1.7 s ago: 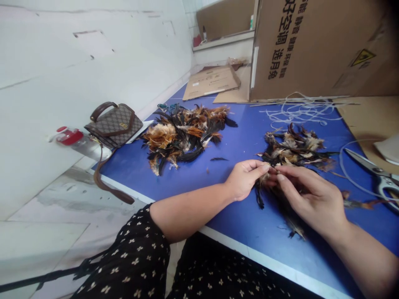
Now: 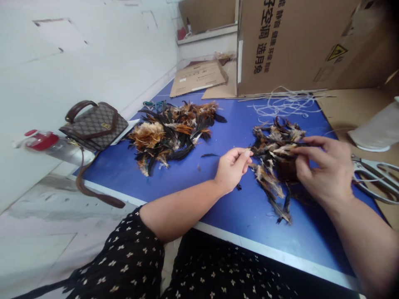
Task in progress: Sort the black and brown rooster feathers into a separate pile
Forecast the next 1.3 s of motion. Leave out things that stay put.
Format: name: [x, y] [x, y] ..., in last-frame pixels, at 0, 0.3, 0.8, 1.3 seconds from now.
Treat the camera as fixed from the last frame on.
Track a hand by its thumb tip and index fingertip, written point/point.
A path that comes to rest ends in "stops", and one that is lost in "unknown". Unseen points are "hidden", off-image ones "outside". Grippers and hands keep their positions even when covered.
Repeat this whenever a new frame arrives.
brown and cream feather: [284, 150] [285, 153] [286, 153] [278, 163]
right hand: [300, 153]/[292, 151] [281, 157]/[282, 155] [293, 151]/[292, 149] [278, 159]/[277, 163]

